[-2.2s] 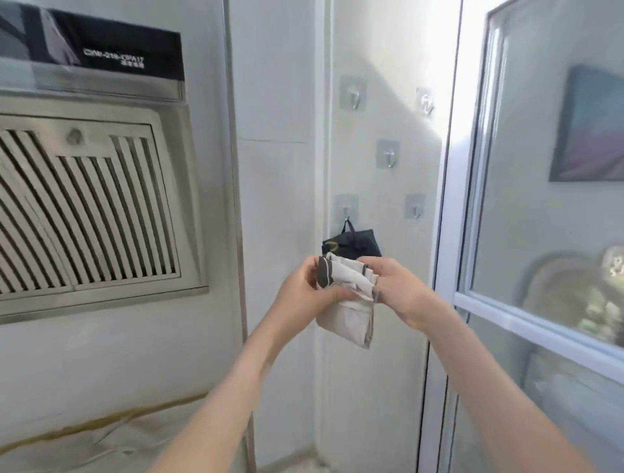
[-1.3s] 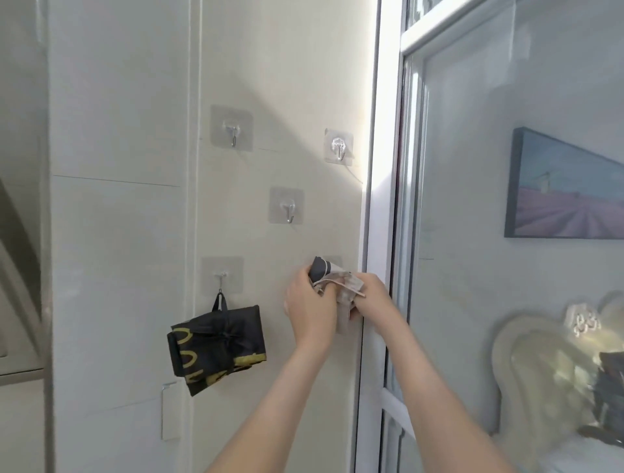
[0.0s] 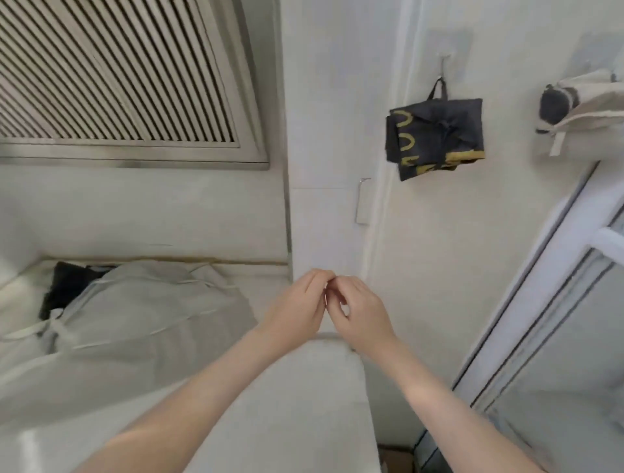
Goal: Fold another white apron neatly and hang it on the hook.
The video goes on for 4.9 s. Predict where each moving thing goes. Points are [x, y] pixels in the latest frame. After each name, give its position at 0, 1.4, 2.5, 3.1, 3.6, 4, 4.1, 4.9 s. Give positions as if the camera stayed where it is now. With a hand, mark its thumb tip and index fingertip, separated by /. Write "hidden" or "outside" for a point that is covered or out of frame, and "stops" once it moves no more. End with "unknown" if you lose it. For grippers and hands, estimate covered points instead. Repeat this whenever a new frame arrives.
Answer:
white apron with utensil print: [146, 341] [64, 378] [130, 469] [115, 471] outside outside outside outside
left hand: [319, 294]/[333, 282] [124, 401]/[110, 407] [122, 445]/[141, 425] [158, 414]/[164, 409] [50, 459]/outside outside outside outside
right hand: [332, 293]/[328, 295] [182, 383]/[211, 354] [197, 447]/[222, 417] [223, 439]/[231, 416] outside/[171, 467] outside outside outside

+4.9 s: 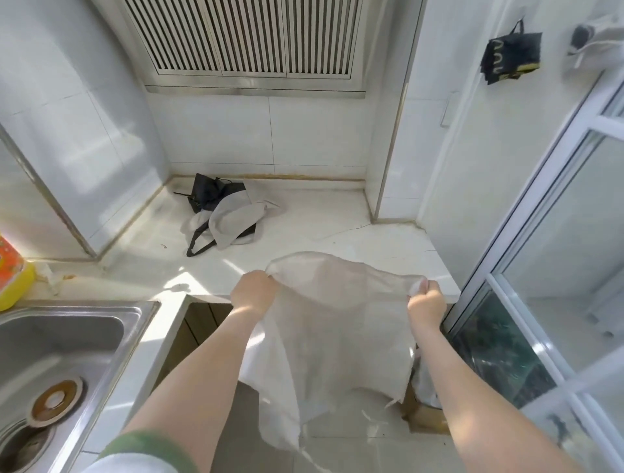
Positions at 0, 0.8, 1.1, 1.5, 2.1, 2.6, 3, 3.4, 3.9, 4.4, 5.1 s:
white apron with utensil print: [331, 336] [308, 267] [315, 256] [310, 234] [306, 240] [314, 252] [307, 255] [292, 251] [294, 243] [296, 247] [299, 253]
left hand: [263, 278]/[265, 288] [233, 209]/[234, 209] [251, 199]/[250, 203] [286, 183]/[271, 172] [305, 234]/[297, 218] [298, 233]/[292, 219] [297, 240]/[292, 227] [302, 219]/[302, 225] [306, 201]/[309, 203] [305, 212]/[297, 219] [318, 221]/[314, 226]
right hand: [424, 281]/[415, 292] [361, 239]/[378, 207] [353, 234]/[359, 205] [348, 205]/[344, 185] [314, 218]/[317, 213] [360, 231]/[373, 216] [346, 227]/[346, 231] [309, 227]/[304, 226] [314, 207]/[311, 203] [311, 219]/[318, 212] [339, 227]/[338, 231]

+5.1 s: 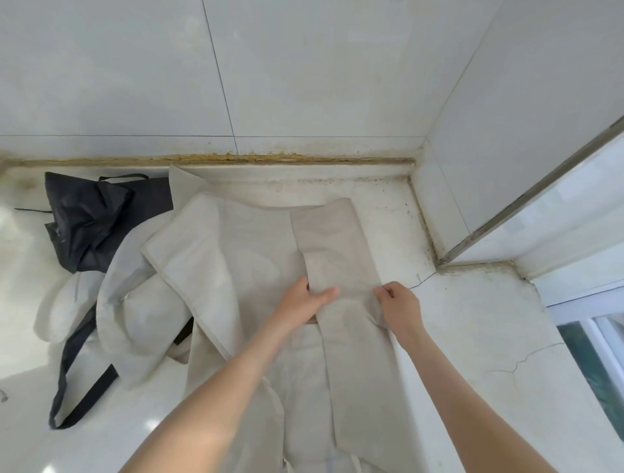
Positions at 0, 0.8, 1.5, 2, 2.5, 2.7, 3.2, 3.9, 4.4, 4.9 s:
white apron with utensil print: [307, 361] [325, 369] [347, 368] [338, 341] [339, 324] [341, 320] [339, 313] [348, 313] [350, 330] [347, 359]
left hand: [343, 290]/[330, 288] [373, 280]/[379, 274] [349, 310]/[333, 271] [339, 259]/[334, 237] [337, 243]/[332, 231] [338, 242]/[338, 223] [336, 235]/[329, 203] [346, 241]/[347, 217] [347, 239]/[345, 216] [362, 289]/[351, 253]
right hand: [380, 288]/[378, 299] [394, 347]/[414, 354] [380, 309]/[379, 294] [373, 261]/[373, 237] [378, 236]/[387, 232] [373, 226]/[390, 223] [380, 218]/[383, 213] [375, 227]/[377, 206] [389, 284]/[399, 269] [386, 301]/[395, 291]

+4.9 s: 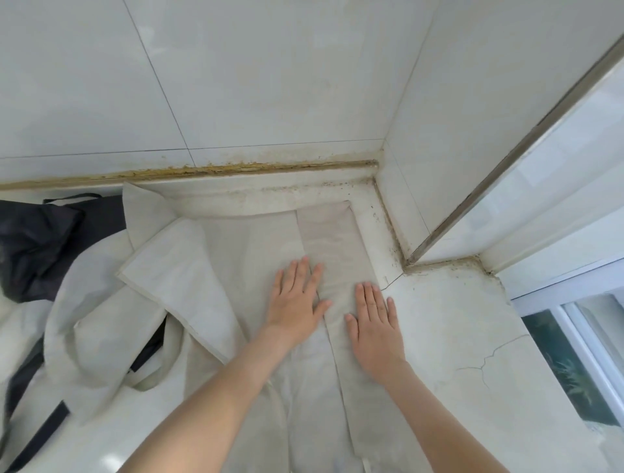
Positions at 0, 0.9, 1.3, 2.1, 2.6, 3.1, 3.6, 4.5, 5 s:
white apron with utensil print: [317, 371] [289, 401] [283, 396] [283, 349] [277, 334] [282, 329] [290, 333] [298, 338] [315, 381]
left hand: [328, 297]/[316, 261] [199, 352]/[198, 347] [204, 320]/[183, 283] [192, 233]/[201, 226] [182, 204]/[180, 222] [256, 266]/[250, 236] [303, 257]/[272, 226] [294, 251]/[274, 224] [293, 326]/[279, 280]
right hand: [353, 308]/[364, 296] [246, 313]/[247, 298] [265, 293]/[275, 316] [232, 257]/[226, 242] [238, 250]/[241, 259] [289, 228]/[289, 213] [330, 217]/[326, 221] [301, 273]/[307, 245] [320, 295]/[335, 263]

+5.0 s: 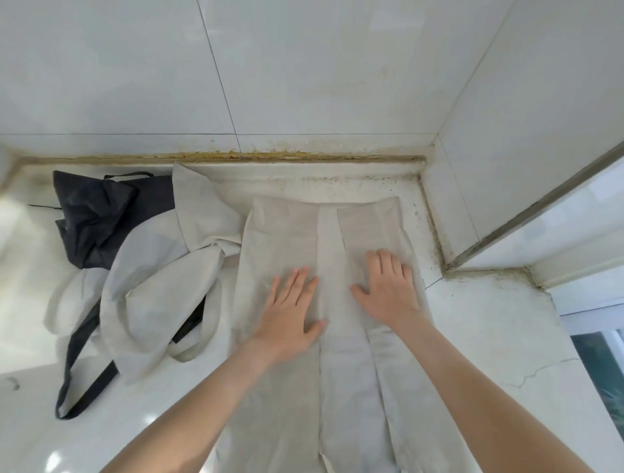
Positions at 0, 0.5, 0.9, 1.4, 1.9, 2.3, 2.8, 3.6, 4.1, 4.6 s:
white apron with utensil print: [341, 375] [341, 400] [338, 396] [339, 388] [338, 386] [342, 382] [355, 385] [382, 394] [401, 382] [429, 386]
left hand: [325, 319]/[314, 272] [318, 350]/[313, 299] [324, 337]/[315, 297] [326, 336]/[314, 297] [333, 326]/[312, 303] [331, 349]/[323, 336] [340, 333]/[344, 337] [324, 332]/[316, 313] [307, 339]/[298, 307] [272, 320]/[241, 313]
right hand: [353, 291]/[371, 260] [380, 328]/[381, 318] [353, 310]/[356, 323] [383, 336]/[390, 297] [342, 347]/[358, 335] [356, 352]/[357, 348] [352, 345]/[355, 361] [362, 353]/[349, 323] [370, 333]/[368, 312] [341, 375]/[346, 318]

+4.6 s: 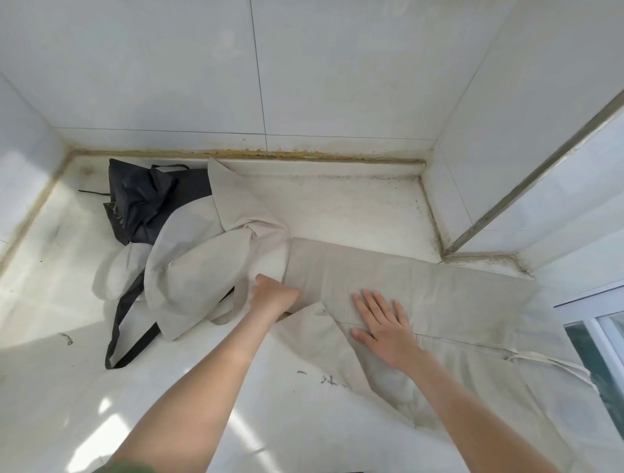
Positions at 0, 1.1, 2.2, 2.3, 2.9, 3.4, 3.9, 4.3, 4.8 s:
white apron with utensil print: [434, 341] [331, 330] [329, 334] [330, 337] [330, 344] [334, 341] [335, 357] [336, 355] [331, 353]
left hand: [296, 291]/[267, 286] [189, 292]/[186, 274] [302, 319]/[303, 318] [303, 328]/[303, 321] [340, 349]/[349, 310] [344, 365]/[361, 316] [394, 294]/[378, 279] [375, 255]/[369, 217] [399, 259]/[399, 248]
right hand: [360, 329]/[361, 290] [236, 336]/[218, 317] [368, 304]/[372, 312] [368, 310]/[373, 319] [379, 346]/[388, 333] [445, 340]/[444, 330] [382, 251]/[361, 236] [385, 268]/[381, 227] [505, 328]/[522, 314]

